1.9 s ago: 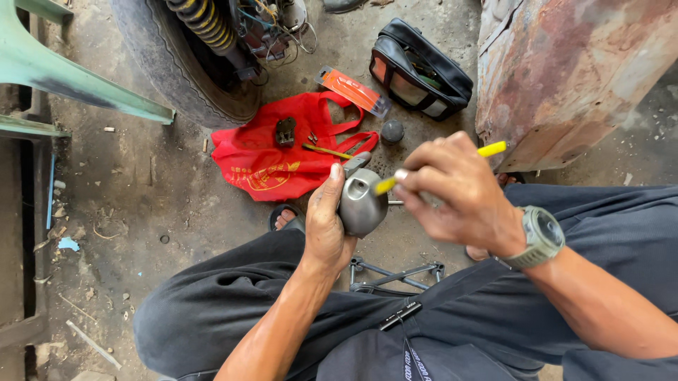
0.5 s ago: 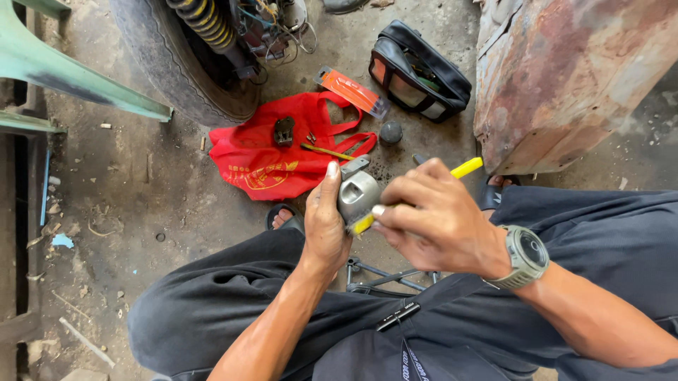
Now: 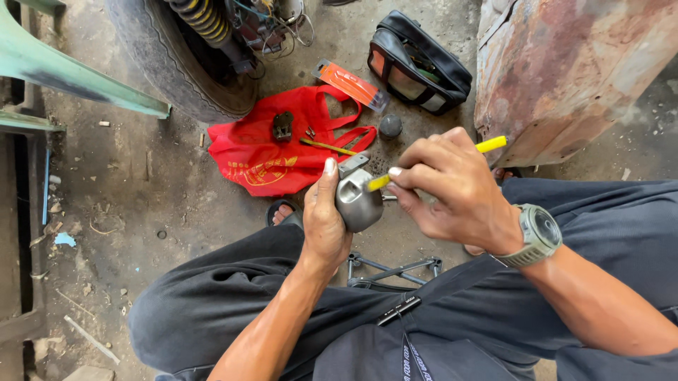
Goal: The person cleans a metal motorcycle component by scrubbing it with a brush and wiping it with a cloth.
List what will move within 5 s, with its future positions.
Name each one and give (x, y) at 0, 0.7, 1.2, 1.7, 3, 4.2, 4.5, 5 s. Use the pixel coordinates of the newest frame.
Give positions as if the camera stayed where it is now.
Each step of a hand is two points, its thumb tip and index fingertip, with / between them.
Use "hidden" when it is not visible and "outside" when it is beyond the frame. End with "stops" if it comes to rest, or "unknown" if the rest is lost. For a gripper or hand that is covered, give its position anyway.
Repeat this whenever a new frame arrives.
grey metal motorcycle component with spring: (358, 198) (368, 205) (368, 210) (371, 213) (365, 215) (367, 206) stops
yellow-handled wire brush: (434, 164) (439, 162) (437, 155) (432, 161) (419, 141) (452, 175) (460, 169) (451, 175)
left hand: (331, 154)/(361, 170) (343, 168)/(381, 166) (330, 170)/(378, 183) (327, 172)/(381, 190) (327, 161)/(381, 188) (334, 166)/(367, 181) (338, 168)/(370, 178) (339, 171)/(370, 178)
right hand: (392, 182)/(401, 189) (395, 177)/(405, 183) (396, 171)/(412, 183) (391, 179)/(405, 190) (422, 146)/(434, 144) (403, 190)/(418, 185) (404, 186)/(422, 184) (402, 181)/(419, 186)

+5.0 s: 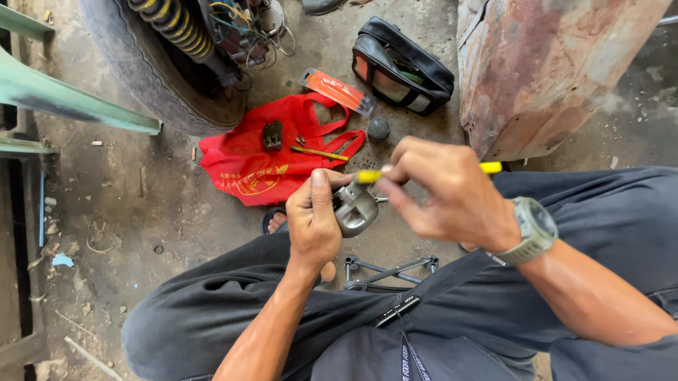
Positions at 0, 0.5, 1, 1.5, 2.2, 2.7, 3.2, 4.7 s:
grey metal motorcycle component with spring: (355, 207) (331, 196) (335, 193) (329, 184) (321, 183) (328, 188) (335, 189) (335, 190)
yellow-handled wire brush: (426, 173) (426, 138) (422, 148) (390, 201) (377, 216) (378, 211) stops
left hand: (319, 175)/(352, 180) (280, 161)/(343, 163) (300, 162)/(349, 166) (299, 163)/(321, 159) (292, 165)/(306, 164) (301, 167)/(314, 168) (312, 167)/(320, 166) (314, 167)/(321, 167)
right hand: (379, 181)/(396, 185) (411, 139)/(418, 139) (408, 151)/(410, 144) (371, 196)/(374, 193) (360, 210)/(367, 213) (356, 203)/(362, 205) (358, 201)/(366, 201) (358, 200)/(366, 208)

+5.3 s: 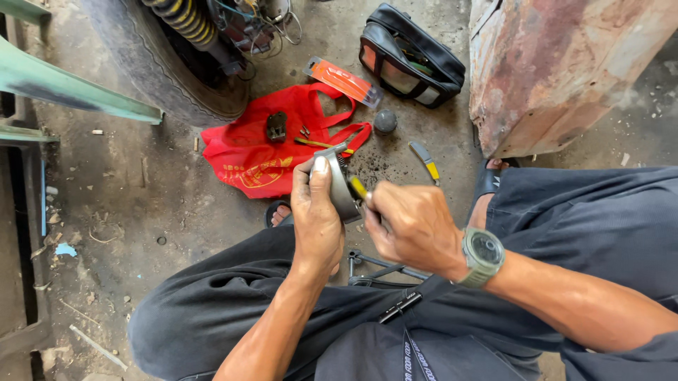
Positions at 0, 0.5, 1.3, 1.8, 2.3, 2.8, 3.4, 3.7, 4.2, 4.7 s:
grey metal motorcycle component with spring: (339, 184) (348, 187) (338, 179) (338, 182) (333, 182) (341, 185) (337, 185) (338, 184) (355, 182) (354, 191)
yellow-handled wire brush: (386, 220) (388, 212) (416, 202) (396, 228) (407, 236) (411, 162) (396, 170) (394, 179) (396, 170) (399, 173)
left hand: (319, 165)/(325, 163) (325, 167)/(330, 166) (304, 156)/(340, 149) (307, 159)/(343, 149) (299, 155)/(334, 147) (302, 161)/(352, 161) (302, 157)/(346, 147) (305, 156)/(353, 145) (338, 162)/(335, 134) (292, 147)/(320, 135)
right hand: (366, 205)/(378, 219) (371, 199)/(382, 211) (399, 191)/(403, 190) (370, 216)/(376, 224) (378, 230)/(390, 235) (406, 165)/(412, 152) (380, 174)/(380, 187) (363, 194)/(365, 186) (373, 188)/(369, 174) (373, 200)/(371, 185)

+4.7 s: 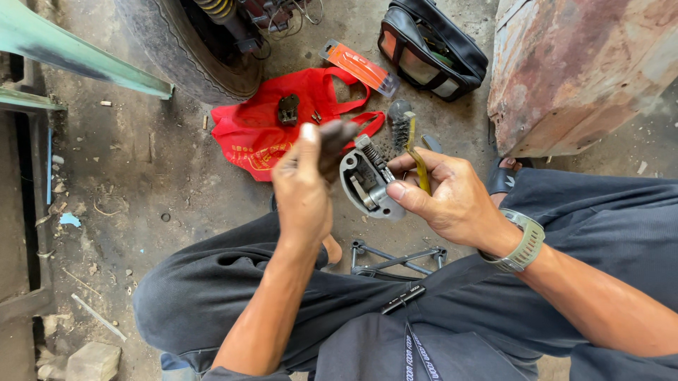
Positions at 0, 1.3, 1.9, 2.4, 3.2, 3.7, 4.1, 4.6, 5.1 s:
grey metal motorcycle component with spring: (370, 180) (389, 160) (388, 144) (401, 144) (384, 157) (382, 156) (376, 165) (376, 169) (380, 175)
yellow-handled wire brush: (418, 164) (442, 152) (442, 139) (453, 136) (437, 151) (435, 147) (427, 163) (426, 163) (420, 178)
left hand: (311, 129)/(340, 118) (307, 129)/(321, 120) (404, 170)/(362, 121) (361, 144)/(366, 135) (401, 174)/(377, 156) (352, 140)/(375, 123) (343, 147)/(385, 153) (322, 158)/(356, 142) (334, 153)/(378, 150)
right hand: (390, 190)/(388, 175) (415, 169)/(411, 159) (411, 160)/(412, 140) (425, 152)/(420, 134) (408, 169)/(409, 153) (402, 171)/(403, 149) (392, 196)/(397, 152) (388, 210)/(401, 156) (384, 202)/(398, 167)

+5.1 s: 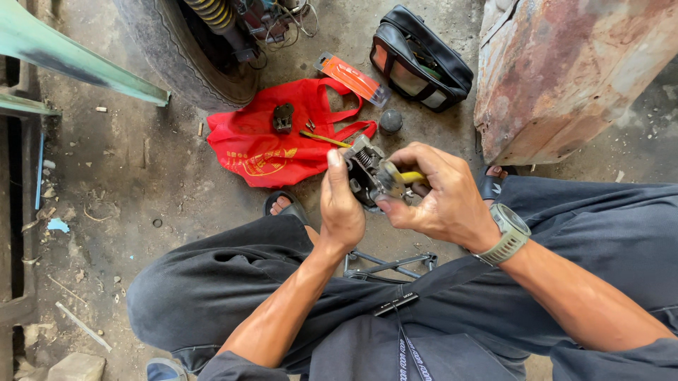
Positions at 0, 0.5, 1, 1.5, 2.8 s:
grey metal motorcycle component with spring: (371, 175) (375, 174) (376, 177) (388, 170) (374, 170)
yellow-handled wire brush: (409, 177) (422, 178) (428, 178) (447, 158) (470, 121)
left hand: (328, 155)/(369, 152) (334, 157)/(376, 145) (333, 158)/(373, 155) (342, 161)/(375, 148) (331, 147)/(383, 144)
right hand: (375, 199)/(388, 166) (386, 207)/(398, 162) (405, 211)/(392, 156) (423, 187)/(407, 145) (475, 130)/(459, 97)

